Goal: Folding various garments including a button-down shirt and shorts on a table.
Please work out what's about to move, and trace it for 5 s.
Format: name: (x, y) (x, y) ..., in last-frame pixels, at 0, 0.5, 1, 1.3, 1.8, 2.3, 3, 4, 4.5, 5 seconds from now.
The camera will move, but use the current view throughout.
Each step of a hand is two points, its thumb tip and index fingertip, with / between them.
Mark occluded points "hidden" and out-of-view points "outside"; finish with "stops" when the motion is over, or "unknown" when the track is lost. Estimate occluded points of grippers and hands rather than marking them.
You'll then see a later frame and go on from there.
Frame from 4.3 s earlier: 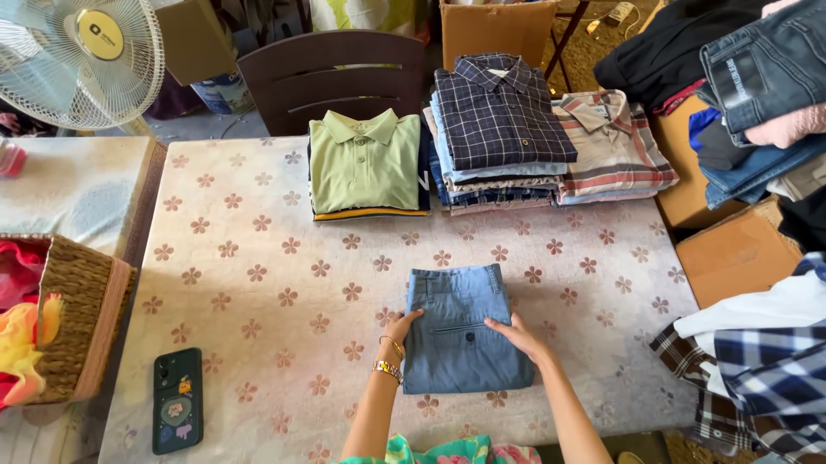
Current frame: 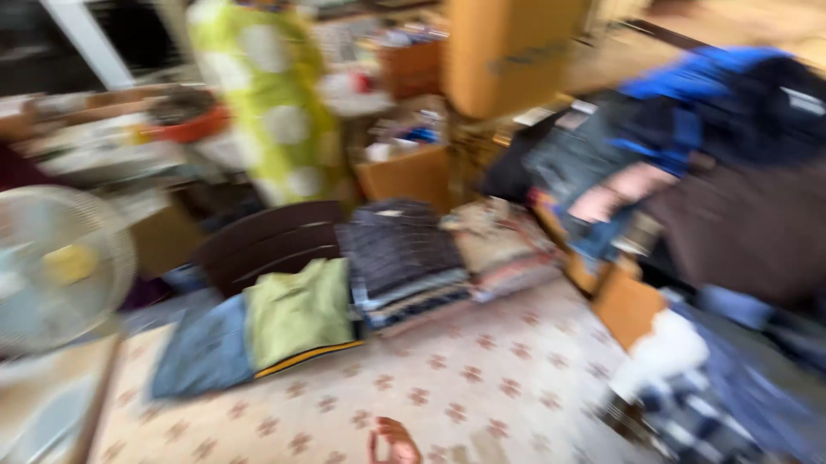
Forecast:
pale green striped shirt: hidden (770, 397) (770, 397) (772, 391) (719, 363) (734, 294) (711, 318) outside (541, 364) (368, 421)
red and navy plaid shirt: hidden outside outside outside outside (817, 426) (790, 429) outside (805, 443) (805, 443)
plain blue shirt: (761, 380) (761, 380) (761, 380) (761, 380) (669, 262) outside (814, 274) (798, 244) (776, 280) (776, 280)
brown plaid shirt: hidden hidden (676, 393) (676, 393) (676, 393) (684, 424) (668, 384) (675, 376) (666, 405) (661, 330)

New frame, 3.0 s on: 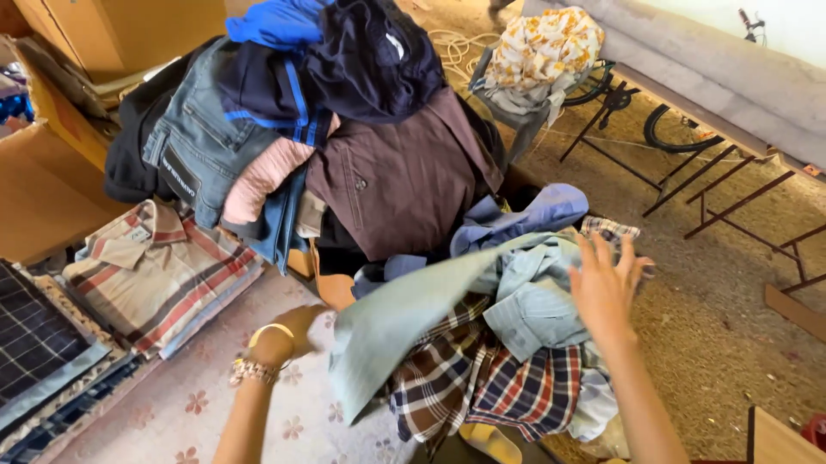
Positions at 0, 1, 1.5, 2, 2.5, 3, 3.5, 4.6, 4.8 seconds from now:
pale green striped shirt: (452, 296) (508, 257) outside outside outside outside outside outside outside
red and navy plaid shirt: (527, 384) (514, 394) (556, 325) stops
plain blue shirt: (516, 222) (509, 176) (507, 204) (507, 204) hidden hidden hidden hidden hidden
brown plaid shirt: (436, 374) (436, 371) (438, 397) (403, 338) outside stops
left hand: (334, 321)/(338, 290) (465, 197)/(463, 183) unknown
right hand: (566, 270)/(574, 240) (448, 311)/(458, 281) (477, 296)/(480, 269) (465, 296)/(469, 273) outside/(265, 461) outside outside outside (241, 458)/(240, 447)

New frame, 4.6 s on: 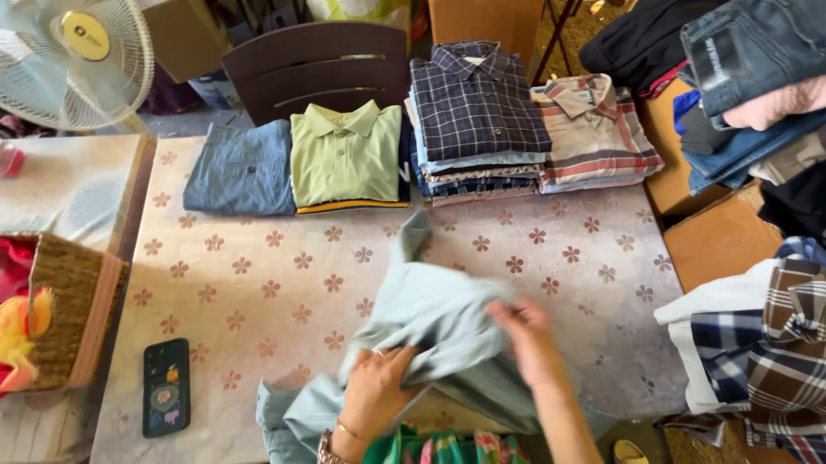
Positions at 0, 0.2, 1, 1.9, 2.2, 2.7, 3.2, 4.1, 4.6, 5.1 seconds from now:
pale green striped shirt: (426, 342) (497, 330) (460, 336) (337, 365) (379, 384) (404, 362) (409, 362) (427, 296) (440, 305) (429, 328)
left hand: (426, 386)/(418, 350) (409, 400)/(403, 386) (414, 342)/(461, 309) (171, 342)/(179, 319) (200, 364)/(181, 349) (339, 431)/(310, 411) (279, 338)/(290, 323) (380, 357)/(366, 337) (427, 332)/(424, 297) (292, 439)/(294, 439)
right hand: (494, 309)/(488, 308) (640, 285)/(638, 278) (477, 391)/(465, 379) (522, 354)/(515, 339) (571, 350)/(562, 337) (444, 372)/(457, 326) (514, 359)/(505, 353) (521, 320)/(538, 325) (544, 325)/(578, 303) (558, 346)/(570, 330)

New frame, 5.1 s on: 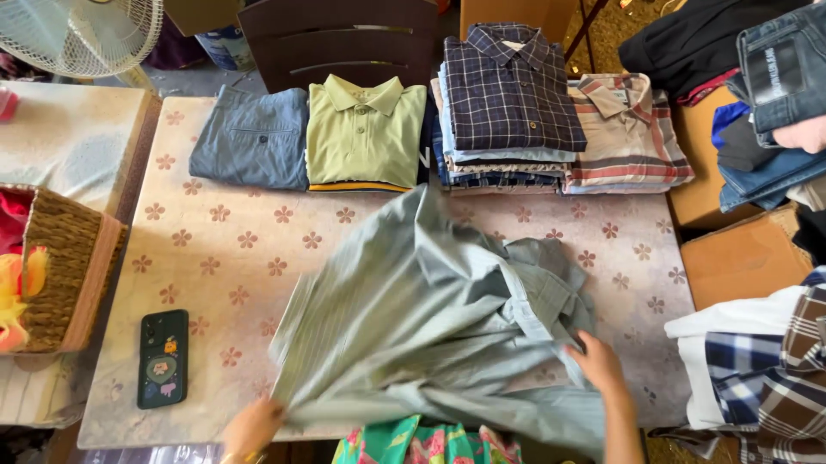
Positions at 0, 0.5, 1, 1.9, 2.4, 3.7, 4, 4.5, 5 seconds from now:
pale green striped shirt: (432, 322) (409, 361) (415, 356) (407, 268) (409, 265) (376, 311) stops
left hand: (285, 421)/(286, 420) (292, 357)/(271, 331) (332, 320)/(315, 297) (293, 323)/(267, 305) (303, 367)/(299, 367) (324, 427)/(330, 440) (313, 416)/(315, 437) (320, 394)/(323, 410) (322, 401)/(321, 397)
right hand: (562, 353)/(575, 337) (538, 327)/(562, 298) (532, 361)/(536, 338) (531, 322)/(546, 299) (550, 329)/(566, 323) (561, 368)/(571, 366) (484, 314)/(493, 287) (519, 241)/(523, 230) (535, 270)/(553, 249)

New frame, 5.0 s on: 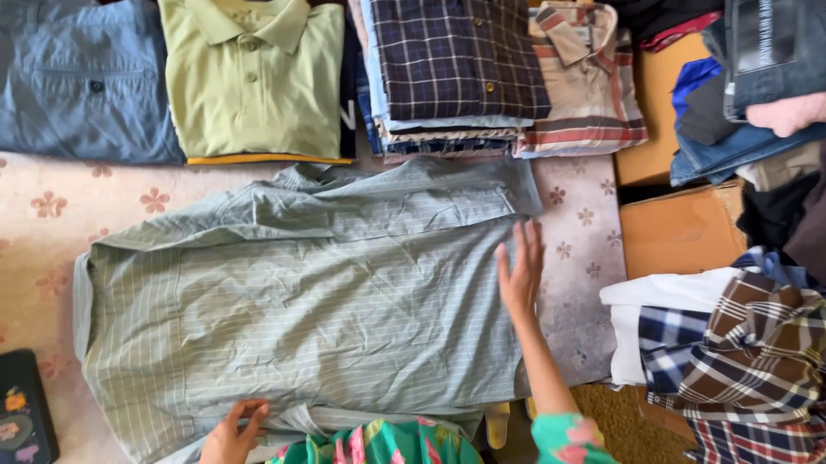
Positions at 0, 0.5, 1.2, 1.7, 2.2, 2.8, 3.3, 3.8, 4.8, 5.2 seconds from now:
pale green striped shirt: (316, 303) (342, 312) (361, 324) (362, 321) (359, 308) (364, 291) (361, 269) (357, 274) (365, 324) (365, 324)
left hand: (266, 412)/(265, 403) (316, 444)/(319, 417) (320, 426)/(315, 419) (309, 409)/(264, 376) (262, 405)/(252, 396) (199, 372)/(189, 368) (178, 338)/(148, 313) (158, 406)/(153, 375) (409, 440)/(414, 433) (410, 450)/(404, 447)
right hand: (496, 252)/(515, 227) (483, 410)/(489, 390) (509, 443)/(513, 454) (440, 392)/(438, 355) (494, 418)/(490, 389) (521, 335)/(522, 336) (517, 307)/(527, 296) (528, 325)/(535, 314) (430, 398)/(424, 385) (415, 443)/(407, 425)

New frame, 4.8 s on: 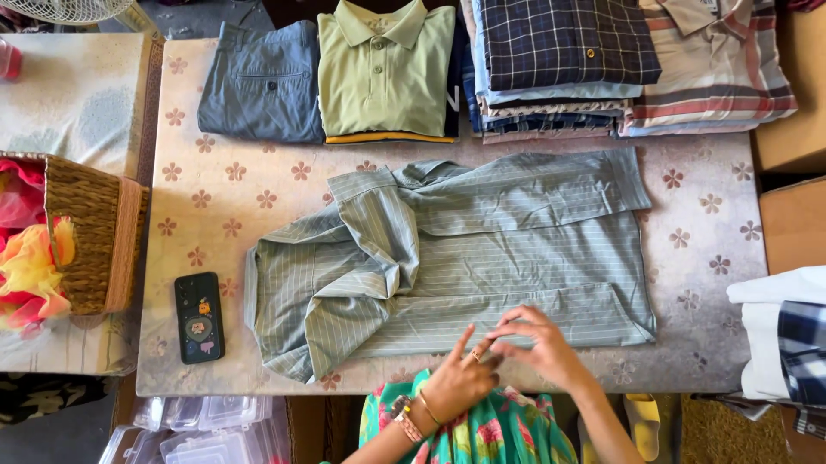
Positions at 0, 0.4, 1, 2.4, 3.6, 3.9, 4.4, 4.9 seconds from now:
pale green striped shirt: (452, 260) (452, 260) (452, 260) (454, 246) (451, 242) (446, 246) (434, 248) (450, 249)
left hand: (482, 381)/(487, 377) (482, 393)/(477, 390) (484, 387)/(481, 381) (342, 229)/(326, 203) (288, 337)/(261, 340) (306, 336)/(282, 335) (348, 325)/(312, 308) (370, 268)/(351, 252)
right hand: (504, 341)/(500, 330) (487, 379)/(480, 363) (481, 370)/(479, 356) (599, 298)/(613, 286) (633, 312)/(649, 301) (558, 296)/(578, 274) (572, 289)/(596, 265) (498, 256)/(497, 247)

